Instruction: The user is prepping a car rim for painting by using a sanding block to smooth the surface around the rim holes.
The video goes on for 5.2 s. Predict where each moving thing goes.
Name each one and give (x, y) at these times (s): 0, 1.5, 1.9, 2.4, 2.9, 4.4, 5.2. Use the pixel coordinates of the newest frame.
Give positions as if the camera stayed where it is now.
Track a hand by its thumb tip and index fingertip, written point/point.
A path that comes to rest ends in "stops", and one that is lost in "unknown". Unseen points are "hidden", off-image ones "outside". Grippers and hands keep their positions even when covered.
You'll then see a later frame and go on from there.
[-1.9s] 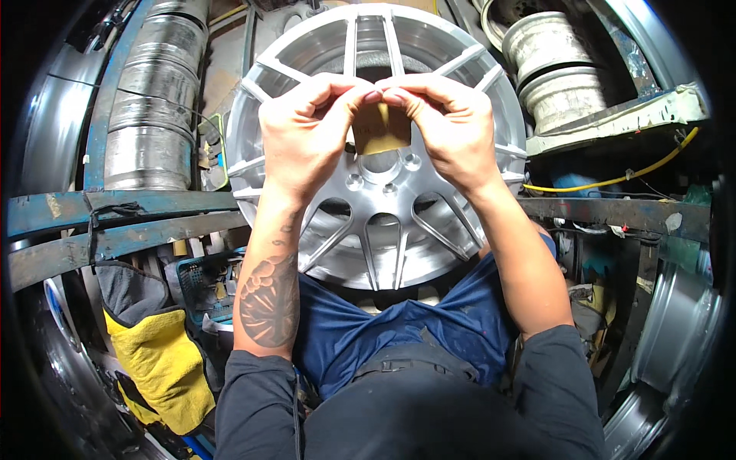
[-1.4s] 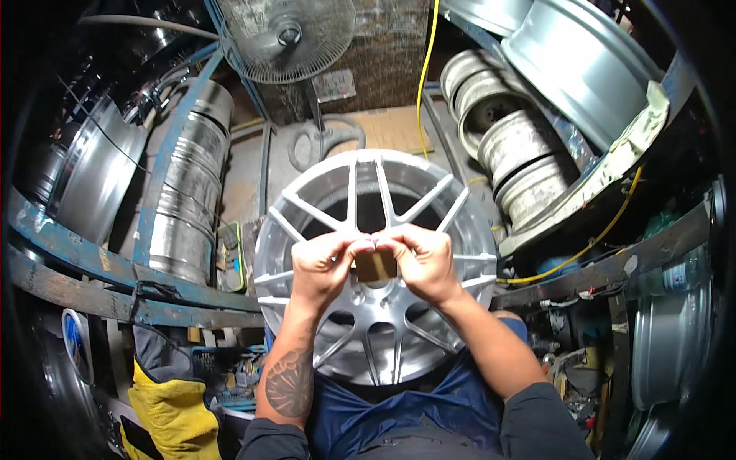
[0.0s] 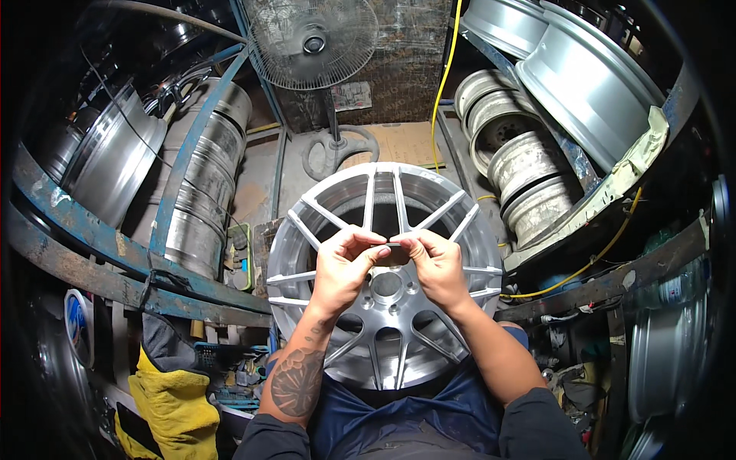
left hand: (384, 246)/(382, 239) (387, 242)/(370, 220) (387, 246)/(371, 217) (388, 247)/(373, 221) (386, 249)/(381, 226) (349, 246)/(326, 218) (369, 238)/(365, 229)
right hand: (403, 241)/(392, 239) (396, 248)/(392, 240) (392, 250)/(393, 241) (393, 261)/(399, 250) (397, 250)/(397, 247) (407, 239)/(409, 239) (393, 235)/(392, 237)

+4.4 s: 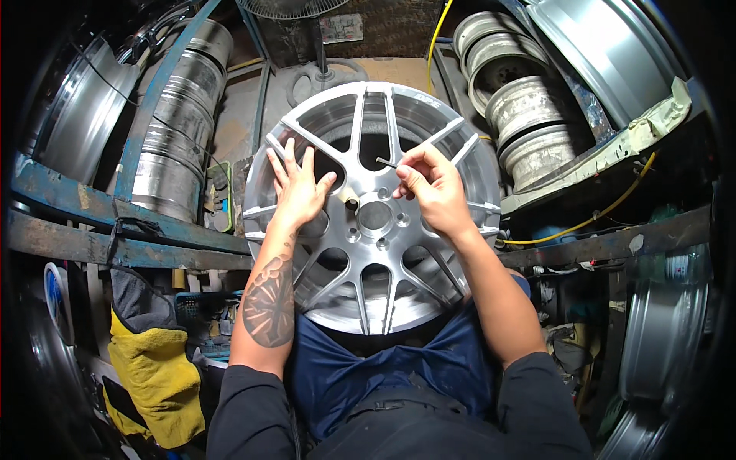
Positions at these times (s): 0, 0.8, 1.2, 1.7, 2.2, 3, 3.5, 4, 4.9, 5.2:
small piece of sandpaper: (389, 163) (371, 160) (371, 167) (368, 169) (368, 173) (378, 159) (422, 192) (424, 312) (425, 314) (434, 312)
silver multi-spoke car rim: (375, 213) (375, 213) (375, 213) (375, 213) (375, 213) (374, 213) (371, 209) (379, 212) (388, 226) (388, 226)
left hand: (332, 177)/(308, 147) (354, 164)/(350, 155) (361, 164)/(360, 155) (358, 165)/(360, 159) (358, 178)/(358, 162) (338, 169)/(331, 149) (316, 181)/(307, 163) (325, 173)/(312, 153) (441, 401)/(439, 390) (355, 224)/(348, 195)
right hand: (398, 165)/(401, 166) (383, 160)/(381, 163) (379, 166)/(375, 165) (377, 167)/(373, 167) (379, 170)/(369, 171) (396, 161)/(383, 160) (429, 196)/(423, 196) (433, 313)/(436, 309) (437, 322)/(433, 313) (437, 314)/(440, 312)

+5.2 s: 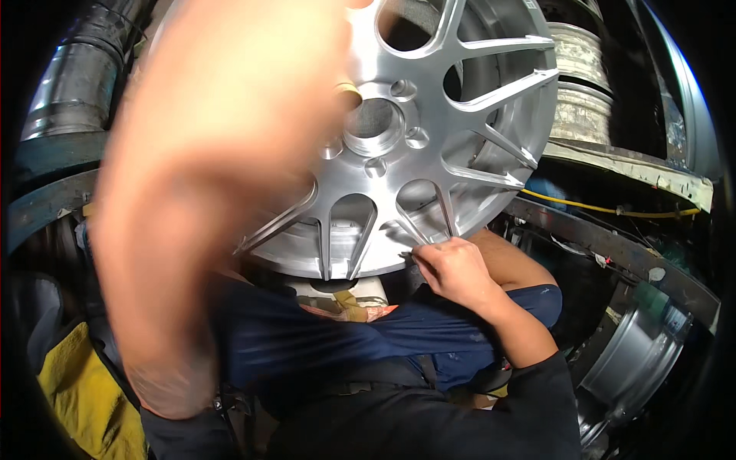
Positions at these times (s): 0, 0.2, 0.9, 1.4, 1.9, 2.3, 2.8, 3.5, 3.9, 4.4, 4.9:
small piece of sandpaper: (407, 255) (399, 256) (398, 248) (390, 247) (395, 246) (392, 245) (406, 244) (409, 247) (400, 245) (410, 246) (395, 252)
silver multi-spoke car rim: (371, 124) (346, 118) (349, 118) (350, 115) (347, 113) (345, 112) (348, 110) (349, 114) (348, 113) (351, 113) (348, 108)

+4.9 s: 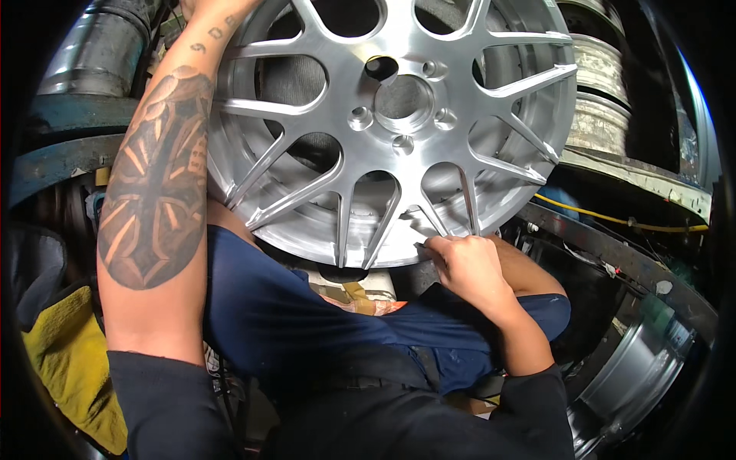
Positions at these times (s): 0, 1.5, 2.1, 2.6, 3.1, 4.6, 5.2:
small piece of sandpaper: (422, 244) (448, 419) (444, 416) (428, 384) (356, 379) (394, 292) (418, 243)
right hand: (437, 253)/(440, 252) (458, 411)/(453, 414) (451, 408)/(441, 414) (431, 376)/(417, 380) (372, 376)/(373, 375) (411, 283)/(398, 280) (434, 253)/(430, 244)

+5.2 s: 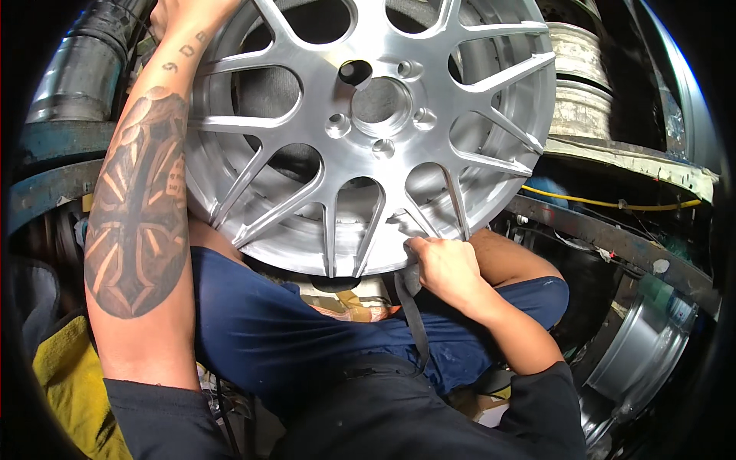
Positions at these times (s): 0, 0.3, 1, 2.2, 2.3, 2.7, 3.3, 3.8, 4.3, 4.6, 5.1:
small piece of sandpaper: (408, 245) (404, 242) (405, 237) (409, 239) (416, 239) (410, 240) (399, 240) (402, 240) (398, 246) (392, 240) (404, 243)
right hand: (425, 254)/(421, 246) (423, 256)/(422, 250) (412, 247)/(419, 251) (428, 252)/(417, 239) (428, 252)/(418, 239) (425, 252)/(418, 242) (415, 254)/(415, 250) (418, 257)/(412, 247) (415, 259)/(410, 252) (408, 256)/(408, 252) (416, 258)/(410, 248)

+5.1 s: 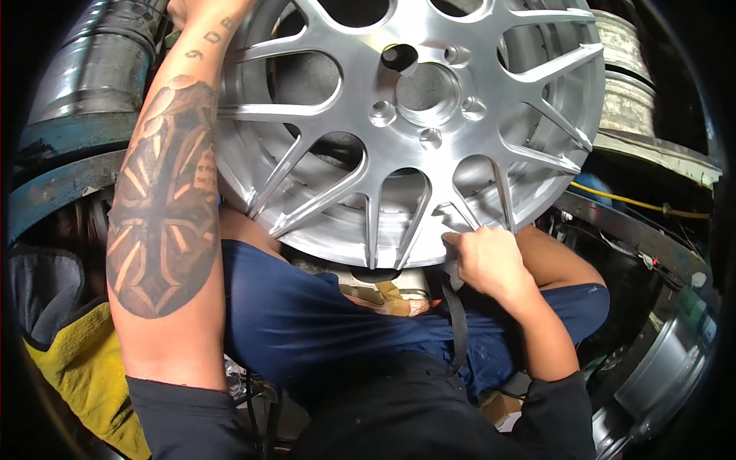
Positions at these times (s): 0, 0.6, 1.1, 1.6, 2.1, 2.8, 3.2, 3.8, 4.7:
small piece of sandpaper: (446, 237) (428, 234) (501, 221) (471, 198) (537, 166) (524, 167) (541, 149) (556, 144) (533, 134)
silver multi-spoke car rim: (425, 93) (415, 91) (407, 89) (378, 82) (417, 80) (429, 82) stops
left hand: outside outside outside outside outside (512, 163)/(498, 166) (538, 149)/(528, 145) (538, 182)/(589, 115) (516, 161)/(553, 93)
right hand: (458, 253)/(451, 242) (443, 249)/(443, 241) (538, 246)/(508, 219) (509, 217)/(478, 194) (539, 180)/(543, 161) (551, 178)/(543, 157) (556, 138)/(544, 124) (556, 137)/(538, 132) (538, 129)/(529, 114)

